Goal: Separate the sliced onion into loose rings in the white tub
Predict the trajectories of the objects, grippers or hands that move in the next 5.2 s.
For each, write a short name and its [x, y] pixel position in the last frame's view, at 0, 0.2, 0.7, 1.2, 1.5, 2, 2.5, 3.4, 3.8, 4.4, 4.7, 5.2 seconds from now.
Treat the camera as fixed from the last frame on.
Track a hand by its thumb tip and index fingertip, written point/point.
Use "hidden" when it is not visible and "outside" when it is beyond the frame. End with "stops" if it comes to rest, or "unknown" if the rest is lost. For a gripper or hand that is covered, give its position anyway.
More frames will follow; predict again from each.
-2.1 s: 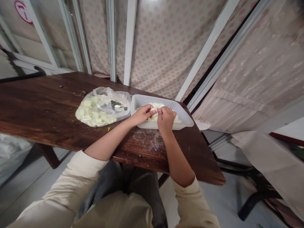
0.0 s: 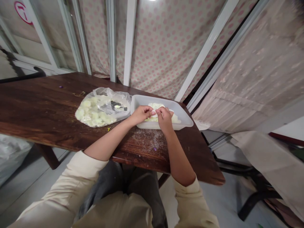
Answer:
pale onion slice: [154, 112] [155, 112] [152, 111] [156, 112] [172, 113] hidden hidden hidden hidden hidden hidden hidden
left hand: [156, 113]/[153, 115] [157, 113]/[152, 116] [155, 111]/[151, 115] [157, 112]/[153, 115] [137, 100]/[136, 104] [121, 111]/[121, 108] [121, 101]/[121, 100] [152, 114]/[154, 109] [151, 115]/[154, 112] [152, 113]/[153, 110] [152, 112]/[153, 111] [153, 113]/[156, 112]
right hand: [157, 109]/[156, 114] [156, 109]/[158, 114] [165, 107]/[163, 108] [159, 109]/[158, 112] [170, 107]/[170, 108] [173, 108]/[169, 109] [173, 107]/[168, 110] [153, 112]/[154, 113] [153, 112]/[156, 115] [155, 111]/[156, 115] [154, 111]/[154, 115] [160, 108]/[157, 114]

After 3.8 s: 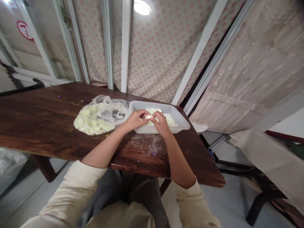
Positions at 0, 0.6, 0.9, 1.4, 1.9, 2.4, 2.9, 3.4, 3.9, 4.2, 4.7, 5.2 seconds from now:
right hand: [150, 117]/[153, 120] [151, 116]/[153, 120] [151, 116]/[152, 120] [157, 113]/[154, 119] [152, 117]/[149, 119] [150, 117]/[151, 117] [151, 118]/[152, 114] [149, 119]/[152, 110] [150, 118]/[152, 113] [151, 117]/[152, 114] [154, 114]/[154, 119] [154, 115]/[153, 120]

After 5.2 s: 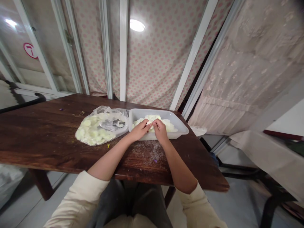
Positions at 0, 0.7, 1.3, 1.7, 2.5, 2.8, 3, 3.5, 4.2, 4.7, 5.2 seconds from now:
right hand: [153, 122]/[153, 127] [158, 120]/[158, 121] [152, 122]/[152, 125] [157, 119]/[160, 126] [158, 119]/[158, 126] [155, 120]/[157, 125] [153, 121]/[157, 127] [157, 119]/[158, 126] [153, 121]/[155, 125] [155, 120]/[159, 126] [151, 123]/[151, 123]

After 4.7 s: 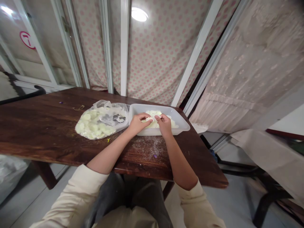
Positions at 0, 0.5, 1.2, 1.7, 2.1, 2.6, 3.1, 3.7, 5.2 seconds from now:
right hand: [156, 116]/[160, 121] [151, 118]/[152, 118] [160, 115]/[158, 121] [159, 115]/[158, 119] [157, 116]/[157, 122] [157, 116]/[157, 119] [159, 114]/[159, 121] [160, 114]/[162, 121] [155, 116]/[156, 122]

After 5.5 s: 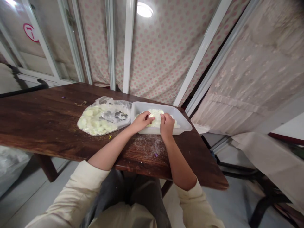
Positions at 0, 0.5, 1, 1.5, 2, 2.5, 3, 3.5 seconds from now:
right hand: [162, 114]/[161, 119] [156, 116]/[156, 120] [162, 114]/[162, 115] [160, 115]/[159, 119] [156, 116]/[155, 119] [161, 114]/[160, 116] [160, 114]/[160, 117] [154, 116]/[154, 120]

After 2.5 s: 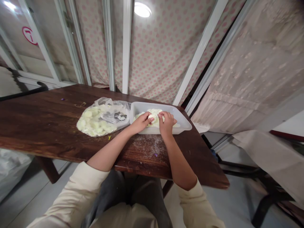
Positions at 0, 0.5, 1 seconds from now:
right hand: [160, 114]/[159, 115] [159, 114]/[159, 117] [153, 116]/[153, 120]

